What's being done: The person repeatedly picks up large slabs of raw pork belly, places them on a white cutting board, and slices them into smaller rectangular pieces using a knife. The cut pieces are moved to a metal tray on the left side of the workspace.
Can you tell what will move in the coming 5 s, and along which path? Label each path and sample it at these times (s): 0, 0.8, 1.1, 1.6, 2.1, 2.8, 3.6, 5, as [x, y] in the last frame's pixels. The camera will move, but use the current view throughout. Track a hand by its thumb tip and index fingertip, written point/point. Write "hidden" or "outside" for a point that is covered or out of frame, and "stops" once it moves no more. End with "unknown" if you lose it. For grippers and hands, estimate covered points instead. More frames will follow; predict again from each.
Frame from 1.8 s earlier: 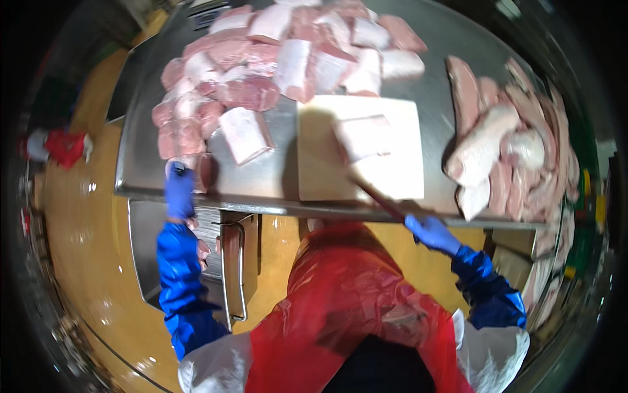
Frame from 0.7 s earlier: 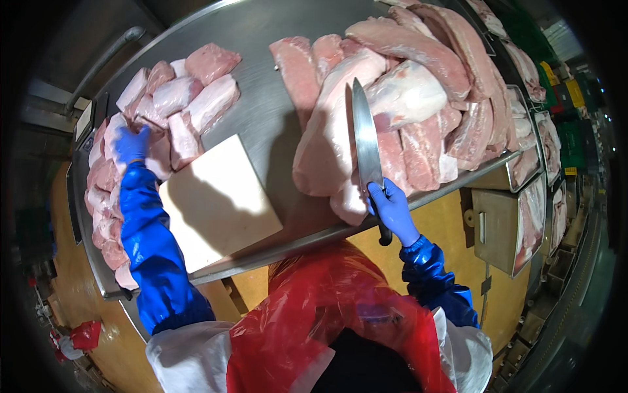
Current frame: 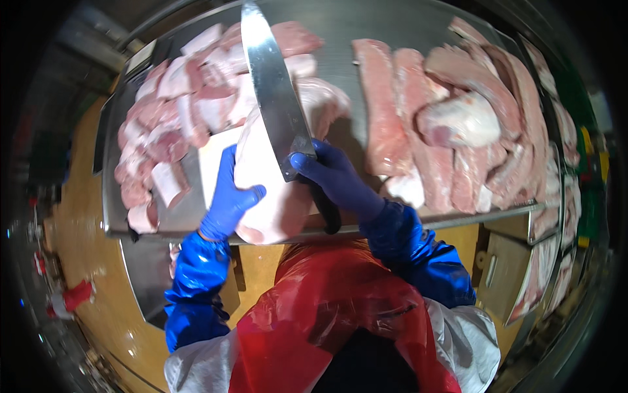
large black-handled knife: [282, 113] [295, 136] [288, 157] [315, 171] [268, 201] [262, 146] [383, 74] [307, 130]
long pork slab with white fat: [280, 162] [259, 164] [271, 166] [259, 177] [251, 190] [248, 165] hidden hidden
long pink pork slab: [381, 108] [381, 108] [381, 108] [381, 108] [381, 108] [381, 108] [381, 108] [255, 125]
left hand: [265, 188]/[251, 143] [256, 194]/[237, 165] [273, 196]/[249, 166] [262, 205]/[231, 181] [255, 224]/[230, 203] [210, 200]/[213, 200] [328, 112]/[335, 111] [253, 165]/[254, 140]
right hand: [295, 159]/[287, 163] [306, 160]/[308, 154] [318, 177]/[311, 166] [345, 193]/[344, 186] [292, 214]/[288, 205] [256, 168]/[254, 163] [374, 85]/[369, 84] [304, 141]/[299, 139]

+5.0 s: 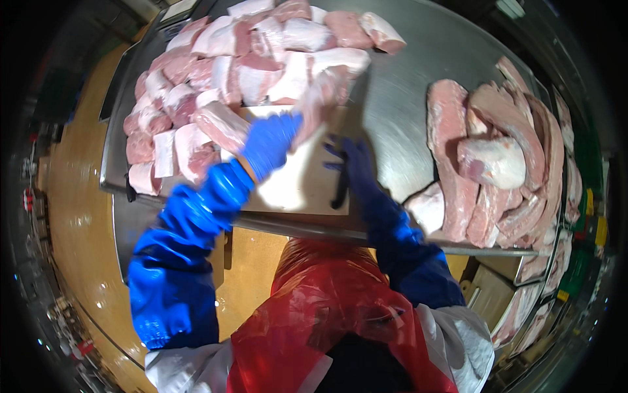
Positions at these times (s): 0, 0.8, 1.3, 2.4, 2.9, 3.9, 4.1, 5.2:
large black-handled knife: [353, 128] [315, 196] [341, 229] [385, 139] [320, 160] [272, 78] [277, 95] [420, 145]
long pink pork slab: [309, 108] [275, 179] [237, 159] [312, 154] [313, 156] [224, 105] hidden hidden
long pink pork slab: [449, 157] [449, 157] [449, 157] [449, 157] [449, 157] [449, 157] [449, 157] [323, 125]
left hand: [289, 148]/[297, 123] [279, 202]/[271, 162] [275, 165]/[263, 132] [321, 170]/[307, 138] [312, 193]/[295, 152] [256, 127]/[218, 84] [178, 120]/[177, 119] [323, 168]/[323, 145]
right hand: [348, 138]/[342, 134] [324, 229]/[329, 216] [355, 261]/[359, 263] [379, 161]/[383, 164] [341, 190]/[341, 182] [270, 95]/[266, 98] [289, 128]/[289, 127] [419, 173]/[413, 171]

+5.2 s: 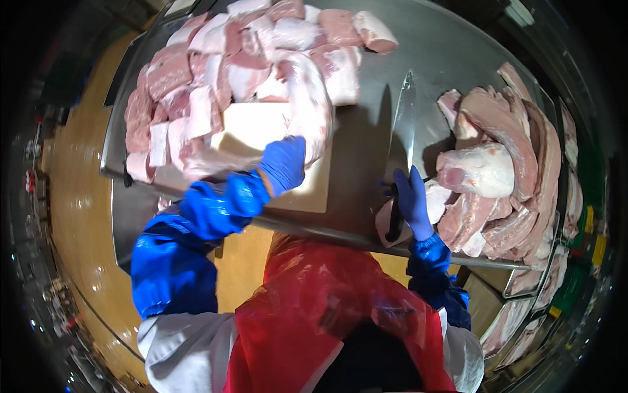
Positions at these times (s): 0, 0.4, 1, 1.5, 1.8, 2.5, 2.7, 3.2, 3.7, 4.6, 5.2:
large black-handled knife: [402, 147] [295, 131] [314, 181] [259, 202] [262, 192] [220, 95] [308, 90] [273, 44] [458, 212] [473, 161] [395, 169]
long pink pork slab: [302, 123] [269, 158] [250, 170] [233, 186] [233, 174] [180, 133] hidden hidden hidden hidden hidden
thick pork slab with white fat: [477, 170] [477, 170] [477, 170] [477, 170] [477, 170] [477, 170] [477, 170] [477, 170] [477, 170] [437, 189] [373, 169]
pork end piece with red tip: hidden hidden [312, 133] [312, 133] [312, 133] [312, 133] [301, 143] [244, 90] hidden hidden hidden
left hand: [302, 164]/[303, 142] [257, 194]/[244, 153] [263, 185]/[244, 148] [236, 210]/[214, 177] [229, 188]/[214, 158] [189, 132]/[184, 122] [164, 124]/[171, 123] [226, 107]/[225, 89] [363, 204]/[372, 198] [428, 185]/[440, 171] [348, 193]/[353, 179]
right hand: [399, 175]/[394, 172] [315, 169]/[317, 159] [329, 204]/[331, 196] [269, 231]/[271, 220] [269, 216]/[271, 204] [230, 124]/[230, 124] [299, 116]/[297, 111] [266, 66]/[266, 62] [442, 229]/[445, 224] [460, 181]/[468, 174] [379, 192]/[380, 182]

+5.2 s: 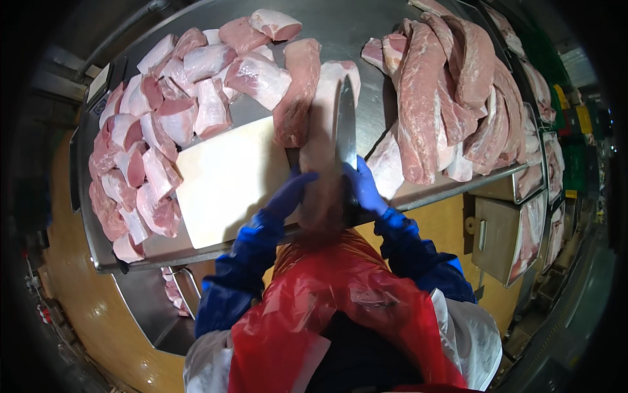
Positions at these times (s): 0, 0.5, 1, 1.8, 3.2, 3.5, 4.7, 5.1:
large black-handled knife: [346, 138] [216, 175] [268, 157] [251, 183] [272, 254] [236, 184] [282, 134] [179, 99]
thick pork slab with white fat: [327, 147] [241, 192] [232, 214] [232, 206] [230, 211] [219, 215] hidden hidden
rounded fatty pork chunk: hidden hidden hidden hidden [284, 172] [284, 172] [264, 162] [99, 229]
left hand: [315, 182]/[314, 167] [197, 225]/[194, 200] [196, 241]/[189, 226] [241, 224]/[211, 194] [176, 197]/[186, 192] [196, 217]/[204, 210] [247, 167]/[246, 148] [104, 199]/[93, 209]
right hand: [342, 165]/[339, 156] [229, 209]/[223, 202] [273, 185]/[277, 183] [276, 204]/[272, 196] [297, 283]/[306, 280] [236, 207]/[232, 197] [276, 144]/[275, 141] [175, 104]/[177, 106]

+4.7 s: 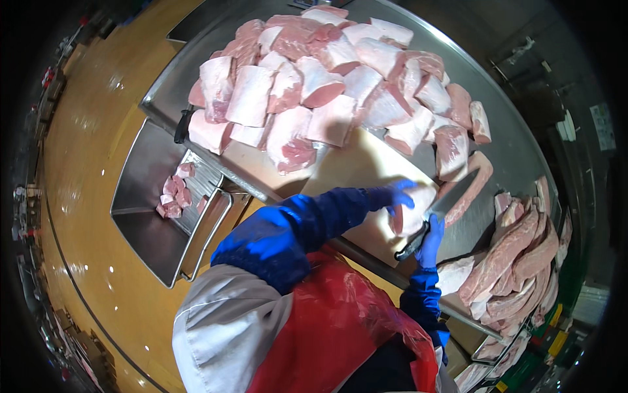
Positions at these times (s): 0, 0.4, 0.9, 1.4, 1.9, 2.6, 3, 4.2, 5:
large black-handled knife: [442, 208] [435, 116] [424, 180] [440, 250] [388, 222] [415, 205] [380, 96] [388, 135] [409, 193]
black-handled honing steel: [182, 126] [182, 126] [182, 126] [182, 126] [182, 126] [182, 126] [182, 126] [182, 126] [153, 66]
rounded fatty pork chunk: [412, 208] [233, 78] [261, 76] [402, 209] [402, 209] [377, 197] [317, 103] [298, 41] [298, 41]
left hand: [404, 201]/[414, 188] [268, 66]/[243, 56] [258, 92]/[262, 60] [346, 206]/[358, 177] [356, 209]/[363, 195] [376, 191]/[381, 192] [316, 112]/[326, 111] [268, 77]/[267, 69] [191, 49]/[184, 55]
right hand: [432, 210]/[431, 205] [431, 114]/[425, 114] [412, 192]/[409, 190] [425, 257]/[422, 258] [377, 251]/[381, 248] [397, 214]/[402, 203] [371, 119]/[369, 112] [374, 165]/[369, 164] [393, 221]/[391, 222]

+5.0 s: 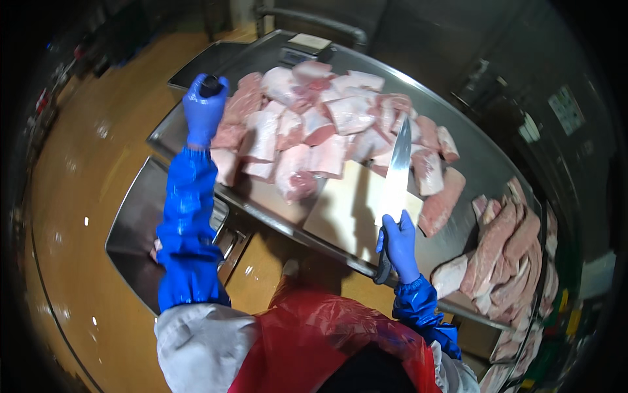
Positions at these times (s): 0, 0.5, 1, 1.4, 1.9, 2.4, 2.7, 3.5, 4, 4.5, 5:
large black-handled knife: [395, 192] [382, 268] [375, 350] [360, 377] [350, 391] outside [313, 388] [432, 298] [430, 284] [413, 216] [464, 249]
black-handled honing steel: [210, 88] [369, 317] [322, 371] outside outside outside outside [334, 237] [269, 212] hidden hidden
left hand: [229, 86]/[221, 90] [394, 355]/[393, 360] outside outside outside outside outside [343, 243]/[336, 243] [263, 204]/[263, 197] [336, 203]/[316, 196] [435, 219]/[431, 191]
right hand: [388, 216]/[387, 219] [379, 309]/[378, 314] [384, 364]/[401, 365] outside/[382, 382] outside outside outside/[364, 389] [439, 322]/[434, 334] [436, 308]/[425, 326] [409, 236]/[406, 242] [455, 263]/[448, 265]

